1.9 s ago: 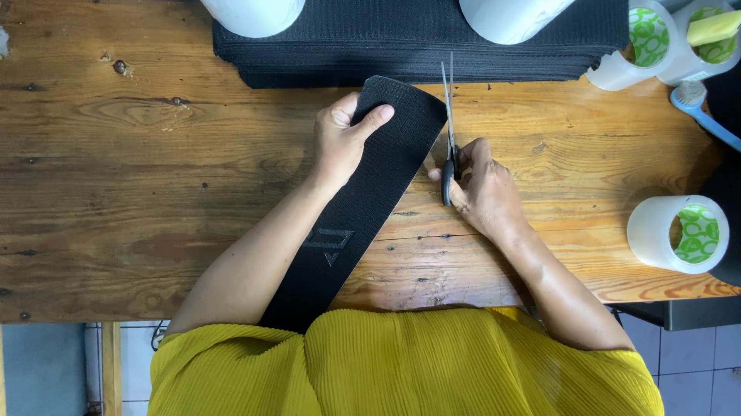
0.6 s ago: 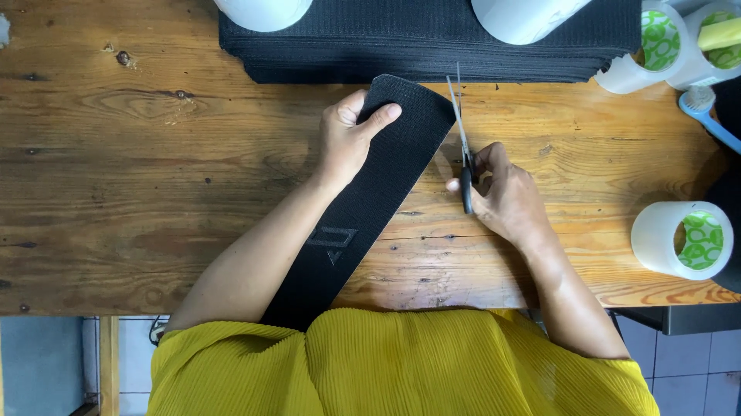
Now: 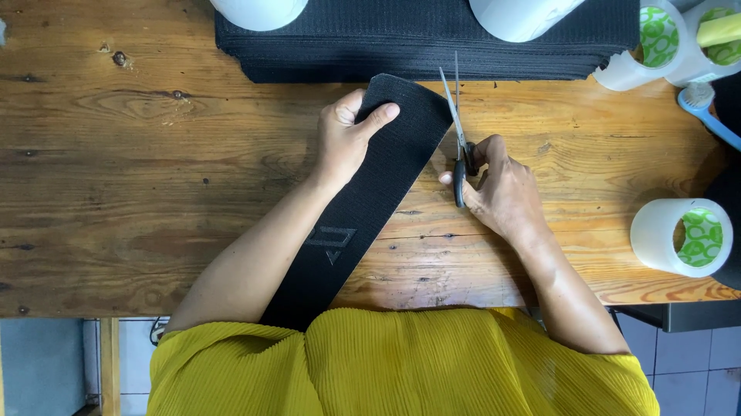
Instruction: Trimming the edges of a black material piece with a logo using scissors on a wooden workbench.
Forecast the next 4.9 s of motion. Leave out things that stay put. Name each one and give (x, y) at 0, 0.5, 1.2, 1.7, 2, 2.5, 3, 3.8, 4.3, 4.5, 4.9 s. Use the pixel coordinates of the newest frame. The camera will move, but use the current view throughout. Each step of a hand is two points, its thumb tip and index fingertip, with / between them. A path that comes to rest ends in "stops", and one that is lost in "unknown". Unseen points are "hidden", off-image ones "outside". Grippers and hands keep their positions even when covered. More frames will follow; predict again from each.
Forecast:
black-handled scissors: (462, 141) (462, 138) (477, 137) (467, 147) (480, 145) (469, 153) (467, 148) (464, 142) stops
right hand: (448, 177)/(478, 164) (447, 174)/(477, 162) (461, 174)/(478, 156) (452, 182)/(461, 169) (468, 177)/(480, 162) (451, 191)/(483, 165) (447, 191)/(480, 167) (444, 184)/(477, 162) (445, 186)/(478, 163) (446, 184)/(480, 163) (449, 182)/(485, 165)

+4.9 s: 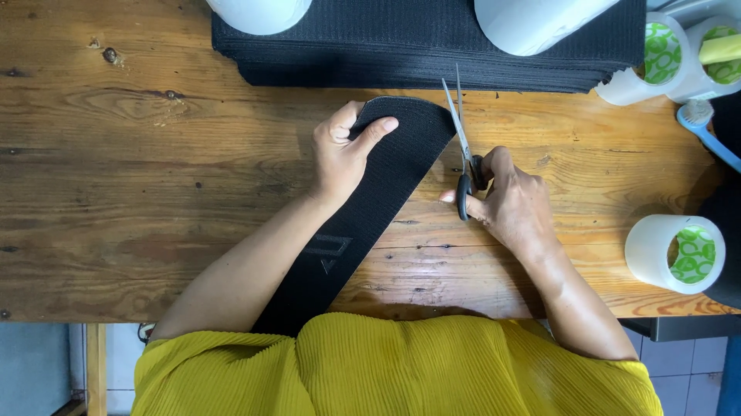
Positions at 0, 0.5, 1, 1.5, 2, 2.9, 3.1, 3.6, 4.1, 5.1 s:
black-handled scissors: (467, 153) (468, 151) (468, 151) (469, 150) (470, 149) (470, 148) (469, 147) (521, 134) (506, 146) (492, 149)
right hand: (449, 194)/(485, 177) (453, 190)/(489, 179) (452, 188)/(488, 176) (455, 186)/(490, 176) (455, 184)/(489, 170) (453, 181)/(489, 171) (453, 181)/(489, 170) (495, 175)/(519, 161) (486, 190)/(497, 174) (490, 183)/(503, 163)

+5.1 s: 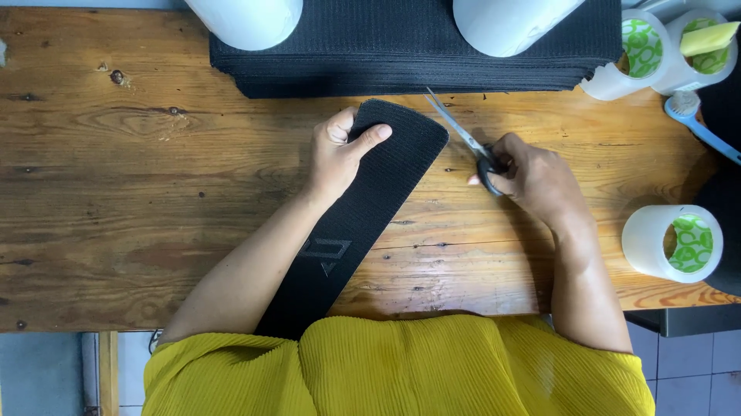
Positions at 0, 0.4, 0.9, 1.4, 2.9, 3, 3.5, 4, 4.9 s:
black fabric strip with logo: (330, 251) (328, 252) (331, 253) (332, 259) (327, 263) (327, 263) (332, 266) (332, 273) (389, 211)
black-handled scissors: (477, 148) (529, 144) (571, 138) (577, 146) stops
left hand: (384, 127)/(383, 123) (387, 127)/(382, 127) (393, 128)/(390, 124) (400, 127)/(396, 128) (374, 122)/(376, 120) (376, 121)/(377, 119) (421, 146)/(410, 141) (430, 162)/(421, 125) (383, 199)/(385, 165)
right hand: (479, 181)/(492, 161) (541, 167)/(563, 143) (601, 168)/(589, 167) (466, 140)/(457, 128) (446, 169)/(440, 148) (443, 170)/(437, 151) (471, 147)/(458, 115) (445, 159)/(447, 172) (586, 110)/(586, 134)

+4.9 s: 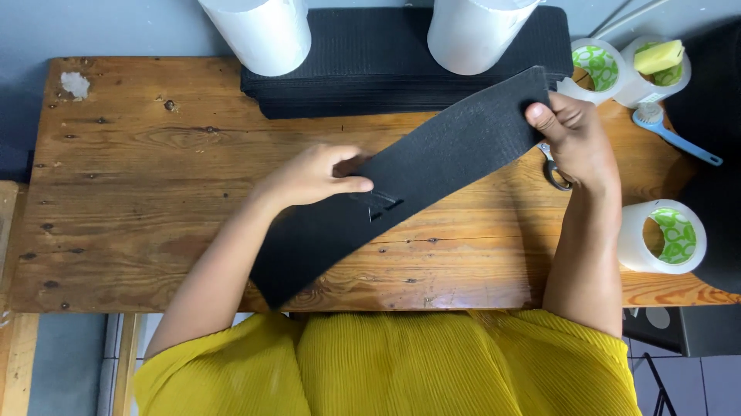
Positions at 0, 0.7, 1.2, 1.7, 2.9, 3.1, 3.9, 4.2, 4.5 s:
black fabric strip with logo: (377, 199) (283, 114) (195, 121) (229, 139) (262, 162) (262, 164) (258, 166) (272, 163) (297, 159)
left hand: (371, 186)/(375, 162) (203, 61)/(202, 67) (109, 108)/(101, 97) (168, 160)/(162, 164) (214, 184)/(218, 176) (215, 185)/(220, 179) (214, 193)/(215, 186) (226, 183)/(229, 178) (251, 186)/(253, 187)
right hand: (531, 108)/(538, 130) (425, 204)/(393, 158) (391, 185)/(386, 163) (416, 159)/(425, 156) (427, 159)/(427, 152) (430, 159)/(430, 152) (428, 161)/(431, 156) (440, 153)/(439, 147) (465, 149)/(464, 142)

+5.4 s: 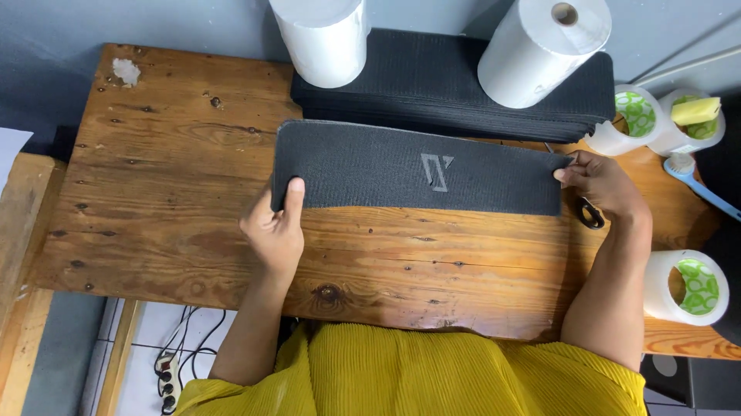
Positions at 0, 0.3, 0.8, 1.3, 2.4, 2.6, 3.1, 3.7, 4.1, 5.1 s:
black fabric strip with logo: (432, 172) (443, 177) (443, 178) (442, 178) (439, 175) (439, 175) (438, 175) (394, 180) (385, 171) (420, 155)
left hand: (296, 182)/(300, 188) (302, 194)/(300, 184) (299, 195)/(276, 178) (300, 195)/(273, 174) (294, 191)/(266, 173) (294, 190)/(267, 173) (291, 186)/(238, 168) (251, 197)/(231, 176) (243, 185)/(226, 183) (270, 160)/(254, 149)
right hand: (558, 173)/(568, 178) (563, 173)/(572, 176) (567, 172)/(577, 176) (569, 175)/(577, 178) (571, 172)/(583, 176) (571, 171)/(583, 175) (569, 171)/(580, 176) (544, 171)/(556, 176) (538, 158)/(555, 166) (573, 155)/(587, 164)

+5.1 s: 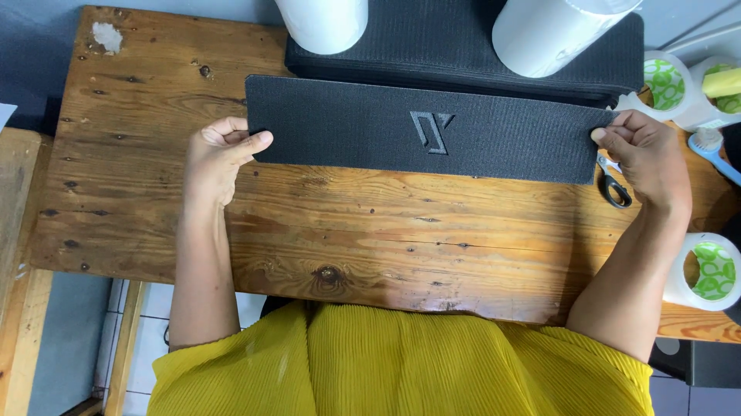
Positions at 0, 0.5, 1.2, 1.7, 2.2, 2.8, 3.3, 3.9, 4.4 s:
black fabric strip with logo: (428, 132) (420, 137) (419, 140) (365, 153) (329, 172) stops
left hand: (267, 137)/(250, 125) (258, 146)/(243, 135) (260, 150)/(247, 140) (221, 172)/(199, 171) (184, 182)/(167, 166) (481, 143)/(460, 143) (470, 158)/(447, 160) (471, 156)/(451, 155) (478, 157)/(460, 160)
right hand: (595, 132)/(611, 142) (586, 134)/(601, 142) (587, 136)/(599, 137) (526, 143)/(542, 150) (480, 165)/(480, 140) (481, 172)/(488, 137) (491, 166)/(494, 133) (512, 198)/(509, 189) (475, 201)/(478, 210)

